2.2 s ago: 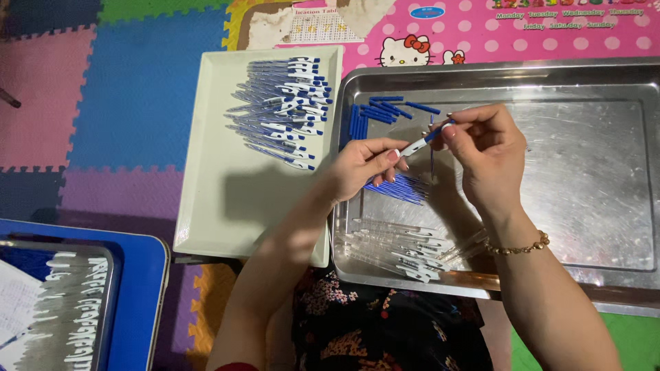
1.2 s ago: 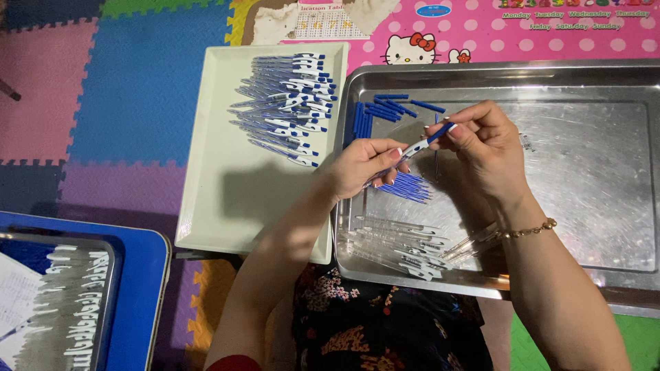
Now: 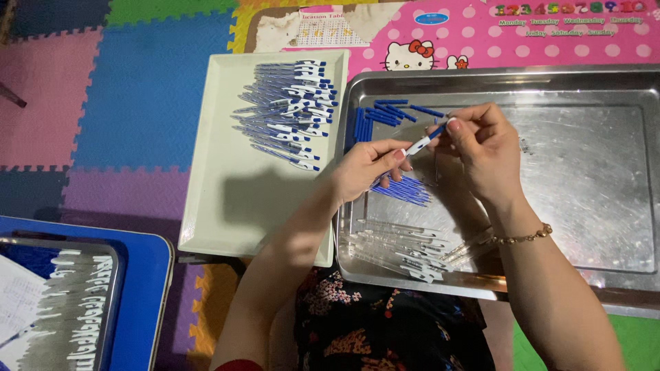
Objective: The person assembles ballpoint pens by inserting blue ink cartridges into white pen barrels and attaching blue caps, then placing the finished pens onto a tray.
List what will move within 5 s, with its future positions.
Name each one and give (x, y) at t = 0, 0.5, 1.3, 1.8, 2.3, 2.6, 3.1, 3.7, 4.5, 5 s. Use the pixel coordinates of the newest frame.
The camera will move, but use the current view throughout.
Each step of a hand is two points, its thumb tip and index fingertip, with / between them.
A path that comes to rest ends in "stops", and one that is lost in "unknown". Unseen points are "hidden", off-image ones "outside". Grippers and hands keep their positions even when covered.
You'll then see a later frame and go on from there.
clear pen barrel with white clip: (403, 155) (408, 155) (408, 155) (410, 154) (353, 116) (270, 93) hidden hidden hidden hidden
blue pen cap: (438, 131) (455, 123) (446, 130) (446, 132) hidden hidden hidden hidden hidden hidden
left hand: (401, 155)/(411, 145) (402, 160)/(413, 150) (401, 161)/(414, 149) (403, 162)/(415, 151) (354, 125)/(364, 113) (269, 96)/(273, 84) (367, 168)/(369, 168) (397, 211)/(396, 204) (400, 153)/(405, 145) (406, 159)/(413, 151)
right hand: (453, 120)/(454, 116) (469, 112)/(470, 108) (452, 122)/(455, 125) (444, 128)/(444, 126) (437, 138)/(442, 136) (429, 154)/(435, 144) (445, 156)/(444, 145) (432, 156)/(439, 143) (430, 185)/(436, 176) (442, 133)/(452, 120)

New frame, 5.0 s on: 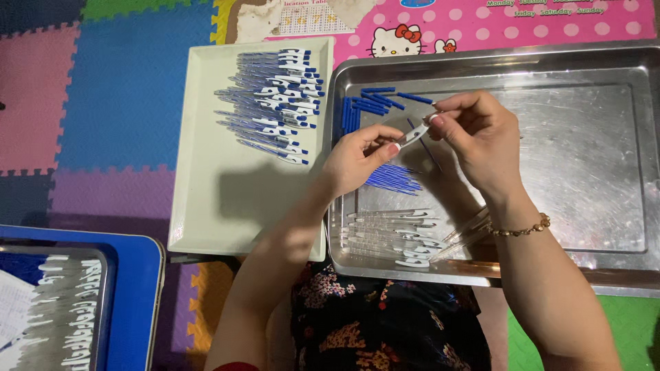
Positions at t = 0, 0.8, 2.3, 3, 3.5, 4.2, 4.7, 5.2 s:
clear pen barrel with white clip: (398, 146) (388, 137) (390, 139) (379, 128) (381, 130) (388, 138) (391, 141) (392, 144)
blue pen cap: (415, 98) (415, 98) (415, 98) (415, 98) (429, 110) (426, 115) (431, 121) (439, 112)
left hand: (396, 145)/(404, 137) (386, 136)/(395, 127) (385, 135)/(399, 133) (372, 124)/(387, 120) (374, 129)/(388, 124) (382, 135)/(397, 132) (385, 137)/(398, 134) (386, 140)/(400, 138)
right hand: (433, 117)/(442, 103) (425, 128)/(428, 110) (432, 111)/(444, 96) (423, 113)/(419, 94) (428, 116)/(432, 84) (426, 120)/(429, 109) (439, 116)/(434, 110) (442, 109)/(444, 92)

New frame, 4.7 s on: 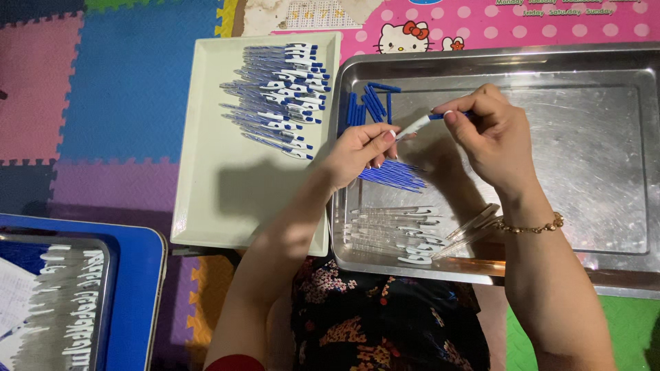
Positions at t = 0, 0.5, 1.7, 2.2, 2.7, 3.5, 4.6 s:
clear pen barrel with white clip: (397, 137) (399, 140) (395, 143) (396, 133) (265, 89) hidden hidden
blue pen cap: (439, 116) (447, 108) (426, 122) (432, 113) hidden hidden hidden
left hand: (391, 133)/(404, 130) (392, 136)/(407, 134) (392, 138)/(405, 139) (390, 134)/(400, 127) (266, 91)/(268, 74) (486, 232)/(478, 232) (373, 188)/(389, 180)
right hand: (447, 112)/(442, 106) (451, 105)/(453, 88) (429, 116)/(433, 111) (431, 111)/(436, 101) (408, 167)/(411, 163) (433, 128)/(445, 118) (400, 149)/(410, 138)

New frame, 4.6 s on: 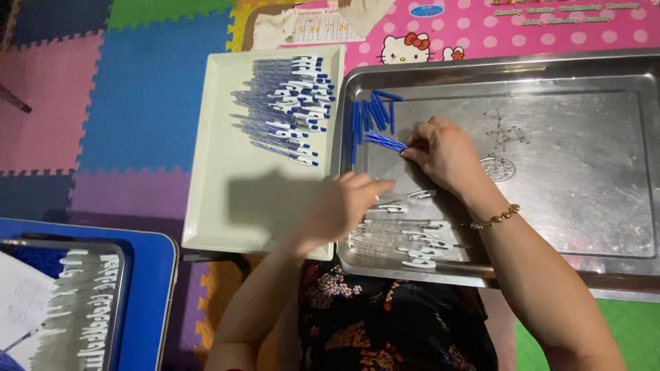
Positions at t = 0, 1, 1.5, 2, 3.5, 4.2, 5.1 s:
clear pen barrel with white clip: hidden (382, 142) (383, 143) (387, 146) (387, 150) (364, 126) (360, 123)
left hand: (376, 194)/(393, 186) (378, 147)/(390, 138) (377, 148)/(389, 137) (381, 151)/(393, 139) (381, 152)/(397, 146) (355, 129)/(376, 124) (351, 126)/(371, 120)
right hand: (404, 156)/(413, 146) (518, 111)/(526, 111) (501, 113)/(504, 112) (492, 114)/(493, 115) (479, 108)/(472, 95) (410, 145)/(410, 134) (408, 136)/(409, 127)

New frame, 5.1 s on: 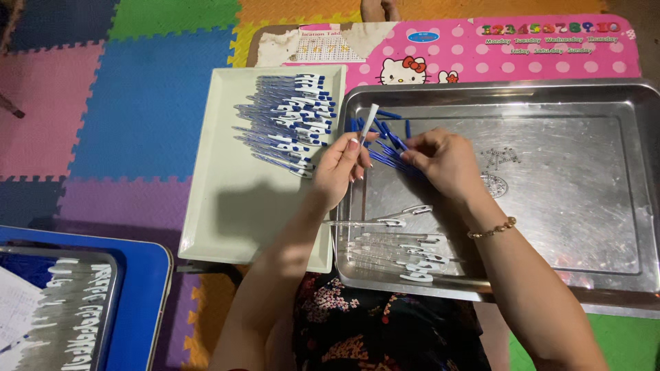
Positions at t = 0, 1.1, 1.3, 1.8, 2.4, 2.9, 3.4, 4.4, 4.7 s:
clear pen barrel with white clip: (362, 138) (384, 161) (384, 160) (386, 161) (389, 163) (388, 163) (389, 165) (275, 98) hidden
blue pen cap: (402, 145) (426, 138) (421, 144) (445, 133) (439, 134) (422, 144) (423, 147) hidden hidden
left hand: (353, 140)/(372, 136) (375, 160)/(391, 156) (375, 160)/(390, 156) (376, 161)/(392, 158) (378, 163)/(394, 161) (379, 163)/(394, 160) (381, 165)/(396, 165) (274, 101)/(281, 89) (299, 83)/(294, 67)
right hand: (407, 151)/(408, 143) (437, 138)/(445, 107) (420, 158)/(414, 135) (440, 132)/(442, 121) (435, 136)/(451, 119) (425, 142)/(435, 135) (422, 148)/(429, 140) (438, 130)/(440, 126) (438, 135)/(440, 134)

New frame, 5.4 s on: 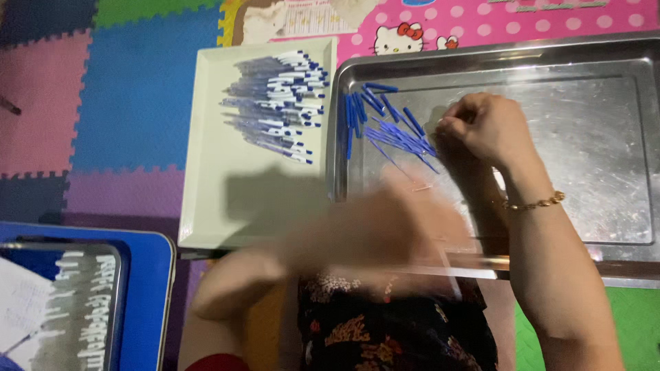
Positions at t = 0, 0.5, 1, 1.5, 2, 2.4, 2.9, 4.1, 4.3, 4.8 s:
clear pen barrel with white clip: (396, 194) (396, 194) (399, 195) (387, 139) (377, 128) (365, 121) (366, 122) (376, 127) stops
thin blue ink cartridge: hidden hidden hidden hidden hidden hidden hidden (401, 116) (370, 131) (372, 131)
left hand: (410, 194)/(439, 192) (363, 302)/(373, 283) (380, 217)/(374, 204) (388, 150)/(392, 133) (382, 136)/(383, 119) (369, 127)/(369, 112) (370, 127)/(370, 113) (379, 134)/(380, 119) stops
right hand: (448, 122)/(451, 121) (435, 135)/(443, 131) (430, 125)/(427, 112) (427, 110)/(437, 101) (416, 111)/(419, 106) (409, 127)/(408, 114) (403, 143)/(404, 129) (423, 103)/(429, 93) (416, 115)/(415, 110) (441, 96)/(451, 86)

